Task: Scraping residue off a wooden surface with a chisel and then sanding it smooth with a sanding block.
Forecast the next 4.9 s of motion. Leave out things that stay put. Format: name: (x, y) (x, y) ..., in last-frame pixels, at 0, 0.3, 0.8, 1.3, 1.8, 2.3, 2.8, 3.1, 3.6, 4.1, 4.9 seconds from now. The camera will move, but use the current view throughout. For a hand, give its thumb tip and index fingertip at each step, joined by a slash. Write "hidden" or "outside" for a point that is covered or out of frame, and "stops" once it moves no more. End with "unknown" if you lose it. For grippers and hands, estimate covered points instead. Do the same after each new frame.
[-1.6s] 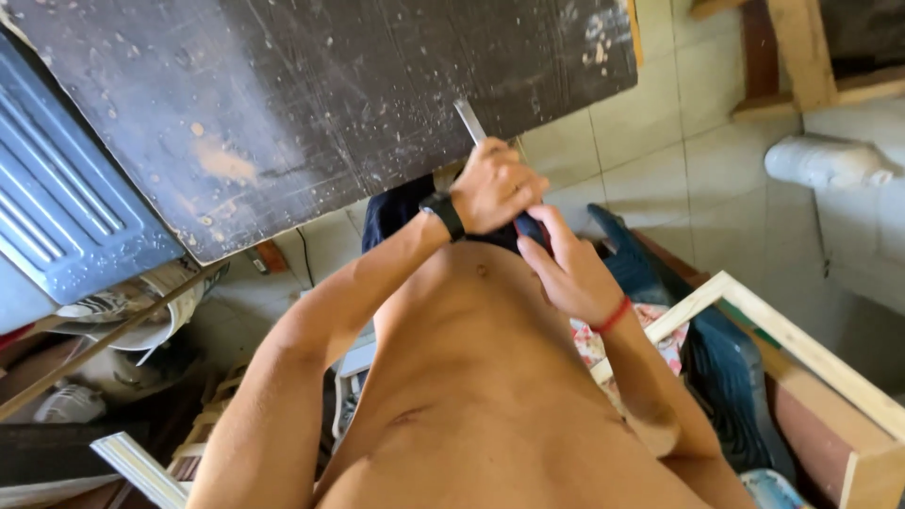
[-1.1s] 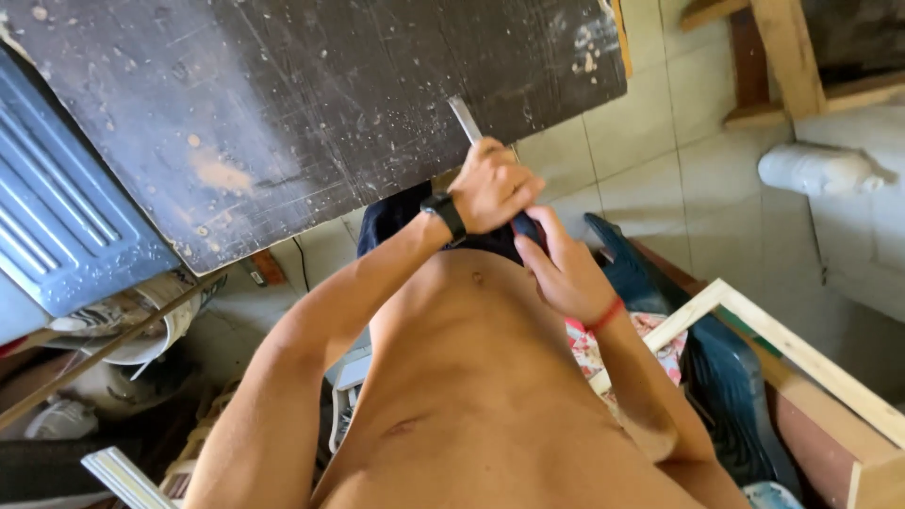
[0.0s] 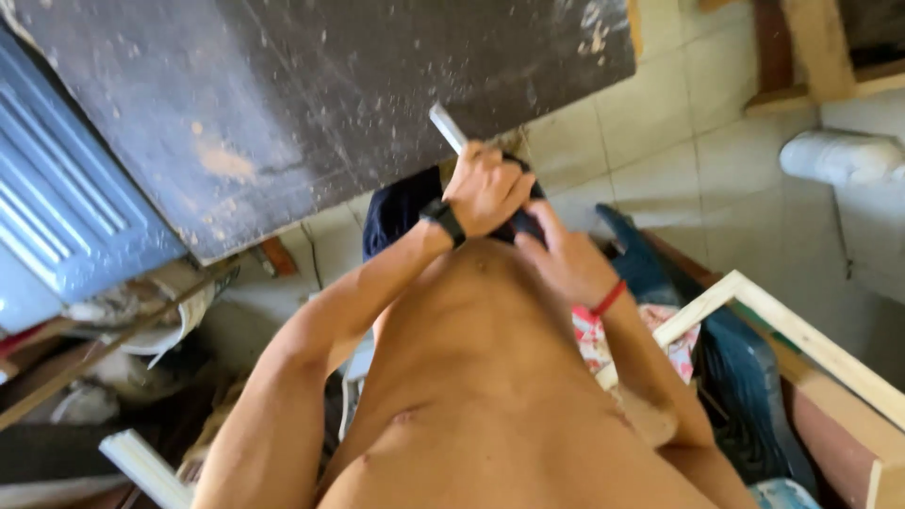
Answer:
chisel with red and blue handle: (486, 175) (497, 179) (672, 150) (605, 116) (605, 110) (600, 103) (592, 120) (588, 110) (580, 122) (616, 110) (628, 129)
left hand: (538, 192)/(512, 206) (495, 143)/(493, 120) (605, 157)/(611, 154) (588, 146)/(611, 76) (587, 169)/(607, 79) (583, 168)/(601, 74) (574, 182)/(593, 87) (573, 170)/(592, 75) (557, 182)/(582, 86) (579, 70)/outside (623, 165)/(631, 99)
right hand: (517, 246)/(524, 220) (533, 235)/(529, 200) (656, 218)/(678, 168) (621, 169)/(622, 129) (619, 169)/(619, 132) (611, 166)/(614, 128) (599, 178)/(603, 145) (591, 168)/(597, 133) (576, 174)/(589, 142) (612, 173)/(624, 134) (640, 187)/(641, 157)

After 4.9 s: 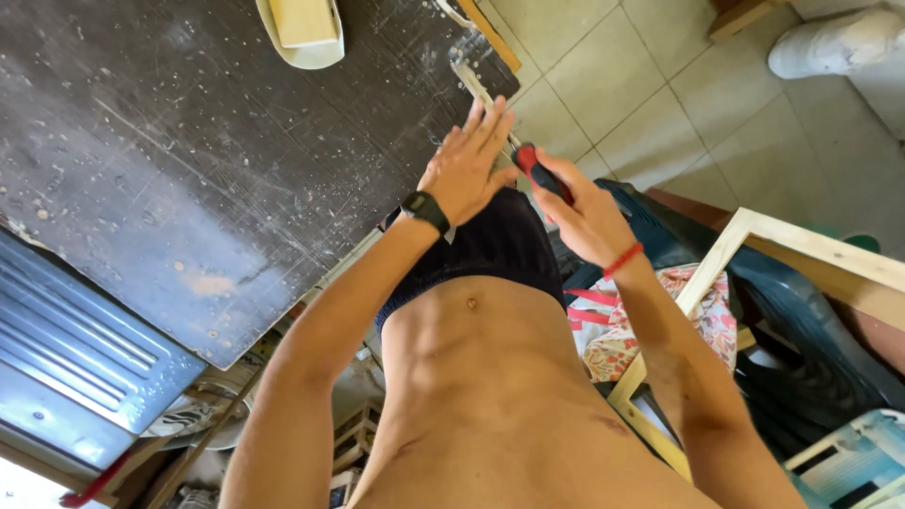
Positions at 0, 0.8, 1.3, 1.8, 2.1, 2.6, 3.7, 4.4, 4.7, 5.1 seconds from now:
chisel with red and blue handle: (513, 141) (522, 128) (523, 118) (527, 114) (523, 115) (564, 123) (275, 278) (225, 267) (234, 266) (226, 260)
wooden sanding block with sandpaper: (303, 21) (303, 21) (303, 21) (303, 21) (303, 21) (303, 21) outside (308, 42) (316, 31) (461, 99)
left hand: (524, 173)/(511, 111) (536, 177)/(517, 98) (542, 169)/(514, 90) (547, 169)/(521, 87) (544, 168)/(516, 86) (480, 85)/(421, 28) (308, 282)/(317, 290) (250, 279)/(258, 284) (259, 276)/(268, 278) (253, 269)/(257, 261)
right hand: (539, 191)/(537, 161) (556, 172)/(547, 143) (556, 161)/(547, 130) (561, 160)/(551, 129) (554, 161)/(544, 132) (600, 171)/(590, 132) outside (286, 28)/outside (308, 60)/outside (455, 124)/(447, 94)

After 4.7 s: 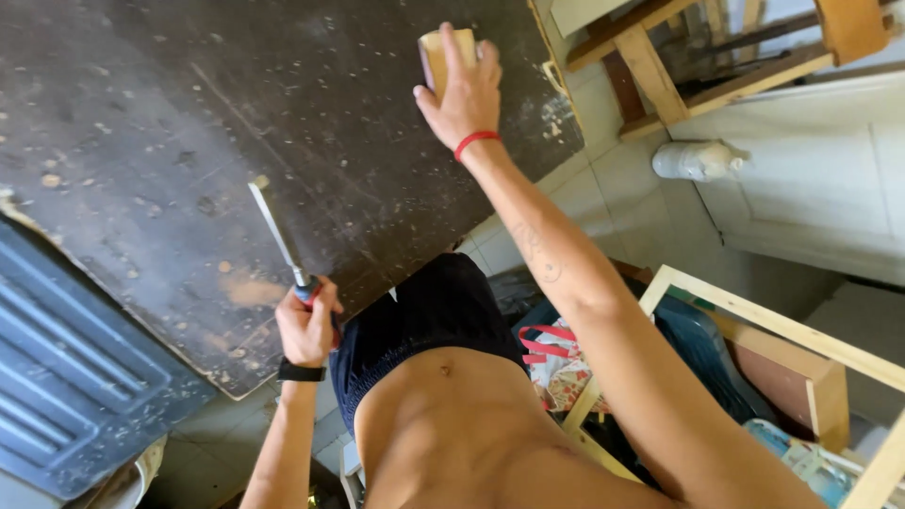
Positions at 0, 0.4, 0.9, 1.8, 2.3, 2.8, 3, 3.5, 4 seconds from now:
chisel with red and blue handle: (298, 273) (303, 264) (293, 266) (278, 230) (270, 237) (285, 235) (284, 241) (281, 244) (282, 230)
wooden sanding block with sandpaper: (447, 64) (556, 145) (589, 103) (569, 99) (561, 97) (547, 74) (572, 63) (572, 49) (522, 69)
left hand: (328, 285)/(334, 289) (331, 277)/(333, 269) (324, 280)/(331, 272) (318, 245)/(303, 263) (315, 256)/(302, 270) (331, 251)/(315, 270) (326, 253)/(312, 279) (326, 254)/(311, 273) (322, 240)/(311, 268)
right hand: (421, 85)/(445, 27) (534, 166)/(539, 141) (559, 134)/(568, 104) (559, 133)/(563, 106) (556, 133)/(556, 109) (538, 127)/(544, 100) (552, 109)/(557, 81) (549, 98)/(555, 72) (508, 119)/(508, 91)

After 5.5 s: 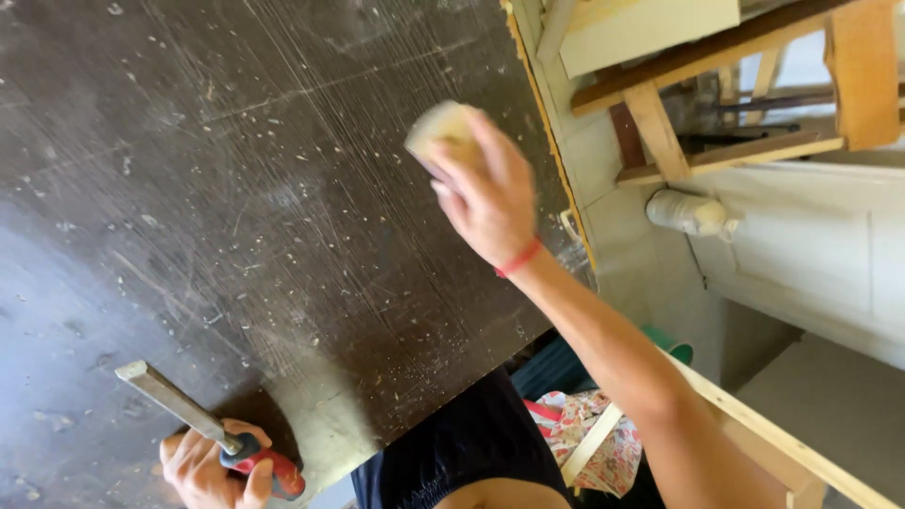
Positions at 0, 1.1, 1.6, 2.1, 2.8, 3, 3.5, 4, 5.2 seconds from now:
chisel with red and blue handle: (221, 437) (212, 440) (226, 431) (235, 436) (201, 470) (185, 473) (165, 470) outside outside
wooden sanding block with sandpaper: (443, 141) (278, 67) (652, 116) (596, 345) (606, 328) (579, 319) (377, 330) (378, 323) (378, 323)
left hand: (264, 456)/(268, 451) (233, 463)/(248, 453) (238, 478)/(233, 464) (257, 478)/(248, 459) (236, 496)/(220, 507) (222, 501)/outside outside/(207, 496) outside outside
right hand: (446, 149)/(437, 124) (306, 87)/(268, 56) (628, 65)/(632, 70) (580, 343)/(599, 313) (594, 325)/(617, 298) (569, 325)/(592, 288) (372, 336)/(372, 309) outside outside

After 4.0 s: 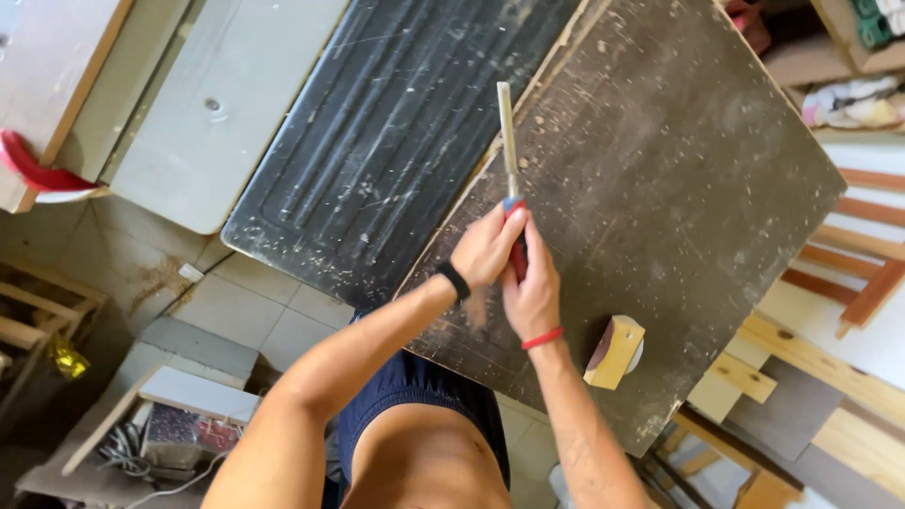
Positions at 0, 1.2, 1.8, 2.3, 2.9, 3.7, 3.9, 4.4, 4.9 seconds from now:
chisel with red and blue handle: (512, 185) (451, 176) (453, 188) (454, 180) (491, 175) (556, 206) (612, 251) (626, 322) (607, 322)
left hand: (522, 214)/(523, 223) (466, 177)/(462, 205) (460, 182)/(461, 211) (457, 172)/(449, 204) (491, 248)/(482, 245) (454, 105)/(412, 46) (539, 254)/(564, 216) (509, 35)/outside (527, 59)/(533, 4)
right hand: (505, 257)/(525, 217) (467, 253)/(464, 206) (467, 257)/(462, 210) (467, 253)/(464, 203) (503, 247)/(508, 200) (557, 278)/(574, 236) (600, 316)/(618, 281) (610, 379)/(631, 350) (590, 380)/(610, 353)

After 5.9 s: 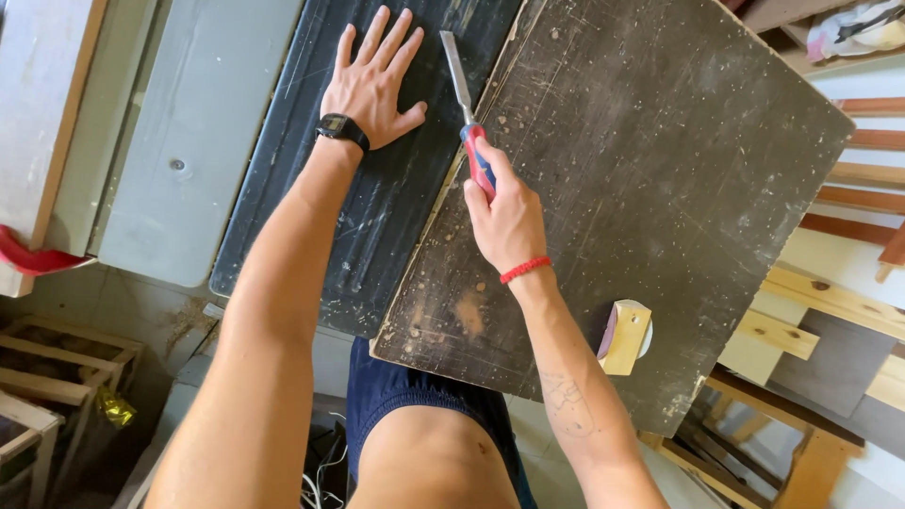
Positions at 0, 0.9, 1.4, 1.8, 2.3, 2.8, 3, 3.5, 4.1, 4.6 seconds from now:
chisel with red and blue handle: (468, 119) (460, 128) (551, 191) (631, 320) (570, 308) (526, 331) (518, 329) (413, 343) (394, 352) (389, 354)
left hand: (427, 105)/(422, 28) (423, 106)/(419, 29) (506, 111)/(495, 48) (428, 172)/(405, 112) (337, 318)/(282, 266) (369, 295)/(343, 242) (360, 279)/(322, 227) (343, 305)/(295, 224) (355, 295)/(293, 219) (358, 285)/(296, 218)
right hand: (472, 179)/(476, 145) (463, 190)/(465, 155) (556, 261)/(571, 220) (621, 372)/(636, 347) (574, 370)/(589, 339) (539, 393)/(554, 358) (530, 392)/(542, 359) (452, 392)/(441, 365) (427, 411)/(421, 375) (413, 417)/(409, 375)

